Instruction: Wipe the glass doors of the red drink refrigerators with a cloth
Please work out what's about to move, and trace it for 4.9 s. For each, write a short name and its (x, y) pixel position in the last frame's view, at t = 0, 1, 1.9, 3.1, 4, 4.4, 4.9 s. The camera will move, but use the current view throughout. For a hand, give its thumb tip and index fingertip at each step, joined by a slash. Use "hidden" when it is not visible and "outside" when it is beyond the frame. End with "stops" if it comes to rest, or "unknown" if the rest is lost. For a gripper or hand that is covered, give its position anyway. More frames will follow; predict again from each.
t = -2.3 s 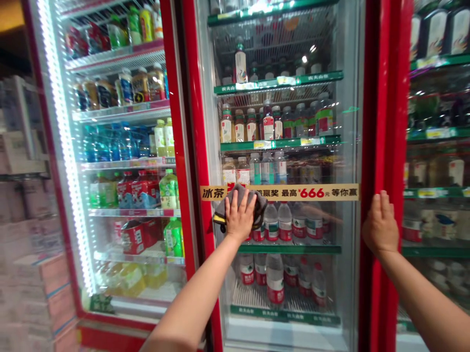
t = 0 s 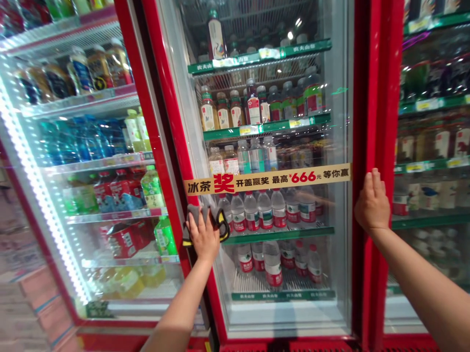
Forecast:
gray cloth with yellow trim: (205, 227) (247, 204) (271, 197) (302, 197) (321, 198) (325, 197) (352, 177)
left hand: (216, 225)/(208, 210) (256, 210)/(262, 192) (284, 206)/(290, 188) (315, 207)/(328, 196) (337, 208)/(350, 195) (339, 204)/(354, 194) (373, 186)/(382, 169)
right hand: (361, 192)/(367, 172) (359, 192)/(367, 172) (362, 191)/(367, 171) (363, 190)/(367, 170) (365, 186)/(362, 166) (392, 191)/(366, 172) (400, 210)/(382, 200)

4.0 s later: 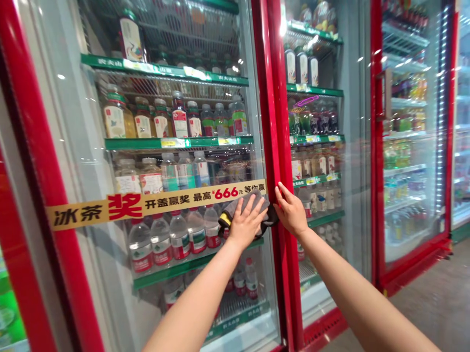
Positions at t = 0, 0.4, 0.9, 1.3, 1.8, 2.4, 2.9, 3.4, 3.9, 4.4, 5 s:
gray cloth with yellow trim: (248, 217) (250, 217) (269, 196) (268, 219) (263, 218) (242, 228) (242, 241) (223, 269) (216, 271) (200, 275) (189, 278)
left hand: (260, 225)/(269, 212) (262, 222)/(271, 211) (283, 203)/(287, 188) (281, 229)/(289, 216) (271, 229)/(283, 214) (255, 242)/(263, 226) (254, 252)/(263, 236) (235, 275)/(243, 257) (228, 275)/(235, 255) (210, 276)/(218, 257) (197, 279)/(207, 260)
right hand: (278, 203)/(273, 187) (294, 207)/(276, 192) (301, 222)/(289, 214) (307, 231)/(295, 220) (305, 237)/(291, 227) (287, 223)/(277, 208) (280, 223)/(278, 206) (280, 225)/(278, 211) (281, 227)/(278, 211) stops

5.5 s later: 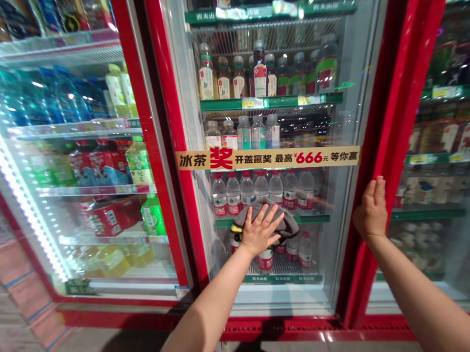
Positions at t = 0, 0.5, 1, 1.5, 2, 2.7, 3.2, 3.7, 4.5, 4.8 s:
gray cloth with yellow trim: (264, 224) (245, 224) (231, 224) (216, 216) (212, 215) (210, 243) (213, 239) (251, 238) (258, 218) (273, 232)
left hand: (277, 235)/(281, 215) (254, 229)/(262, 215) (237, 227)/(245, 211) (225, 221)/(233, 205) (221, 222)/(225, 203) (216, 244)/(213, 227) (220, 242)/(222, 225) (255, 243)/(264, 229) (271, 225)/(279, 209) (282, 239)/(297, 231)
right hand: (364, 203)/(372, 182) (362, 205)/(372, 182) (362, 207)/(372, 183) (357, 204)/(369, 181) (297, 254)/(293, 236) (298, 255)/(294, 236) (296, 255)/(294, 235) (298, 252)/(293, 232) (327, 262)/(311, 240) (329, 262)/(312, 239)

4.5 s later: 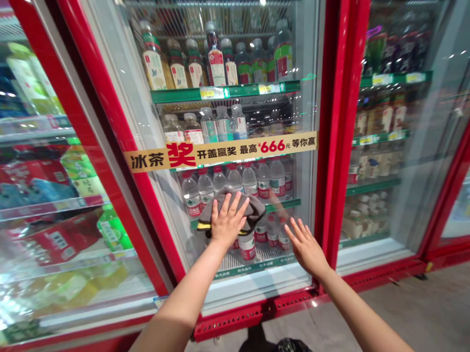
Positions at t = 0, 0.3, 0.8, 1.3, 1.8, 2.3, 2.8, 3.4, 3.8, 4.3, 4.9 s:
gray cloth with yellow trim: (231, 215) (248, 226) (257, 222) (266, 222) (284, 220) (297, 212) (295, 222) (277, 241) (266, 243) (252, 245) (240, 251)
left hand: (245, 219)/(250, 203) (257, 231)/(270, 220) (266, 230)/(279, 217) (275, 226)/(287, 214) (296, 225)/(310, 219) (306, 218)/(320, 210) (305, 232)/(318, 223) (290, 245)/(302, 234) (276, 245)/(285, 234) (262, 250)/(272, 238) (250, 258)/(259, 244)
right hand: (300, 244)/(285, 227) (302, 243)/(285, 226) (309, 245)/(290, 229) (322, 247)/(314, 231) (333, 247)/(317, 228) (341, 245)/(330, 224) (345, 251)/(332, 229) (334, 256)/(322, 236) (328, 257)/(316, 238) (312, 249)/(296, 230) (306, 249)/(293, 234)

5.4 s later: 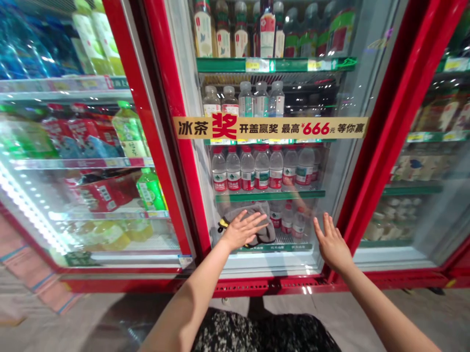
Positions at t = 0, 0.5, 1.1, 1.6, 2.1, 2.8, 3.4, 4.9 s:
gray cloth with yellow trim: (247, 227) (225, 226) (219, 243) (220, 250) (239, 244) (257, 222) (288, 222) (309, 244)
left hand: (253, 235)/(265, 224) (237, 233)/(238, 216) (225, 244)/(218, 227) (228, 253)/(224, 235) (248, 249)/(255, 236) (267, 227)/(275, 214) (292, 229)/(307, 218) (313, 247)/(330, 244)
right hand: (326, 239)/(316, 221) (325, 240)/(316, 223) (323, 241)/(316, 224) (323, 240)/(315, 223) (323, 240)/(314, 221) (324, 238)/(316, 218) (340, 252)/(324, 230) unknown

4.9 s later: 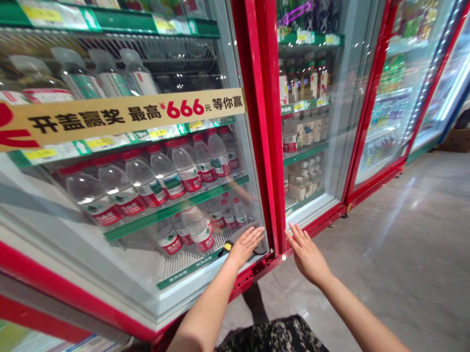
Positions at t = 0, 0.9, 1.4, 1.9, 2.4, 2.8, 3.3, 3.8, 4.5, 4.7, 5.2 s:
gray cloth with yellow trim: (248, 242) (238, 253) (238, 252) (239, 252) (252, 250) (251, 253) (227, 266) (220, 271) (200, 276) (186, 292) (175, 316)
left hand: (252, 242)/(265, 232) (250, 253)/(260, 246) (241, 259)/(253, 248) (227, 261)/(239, 246) (224, 282)/(234, 265) (201, 287)/(202, 275) (192, 299)/(192, 284) (192, 306)/(189, 288) (162, 330)/(153, 310) (158, 334)/(147, 315) (147, 344)/(124, 329)

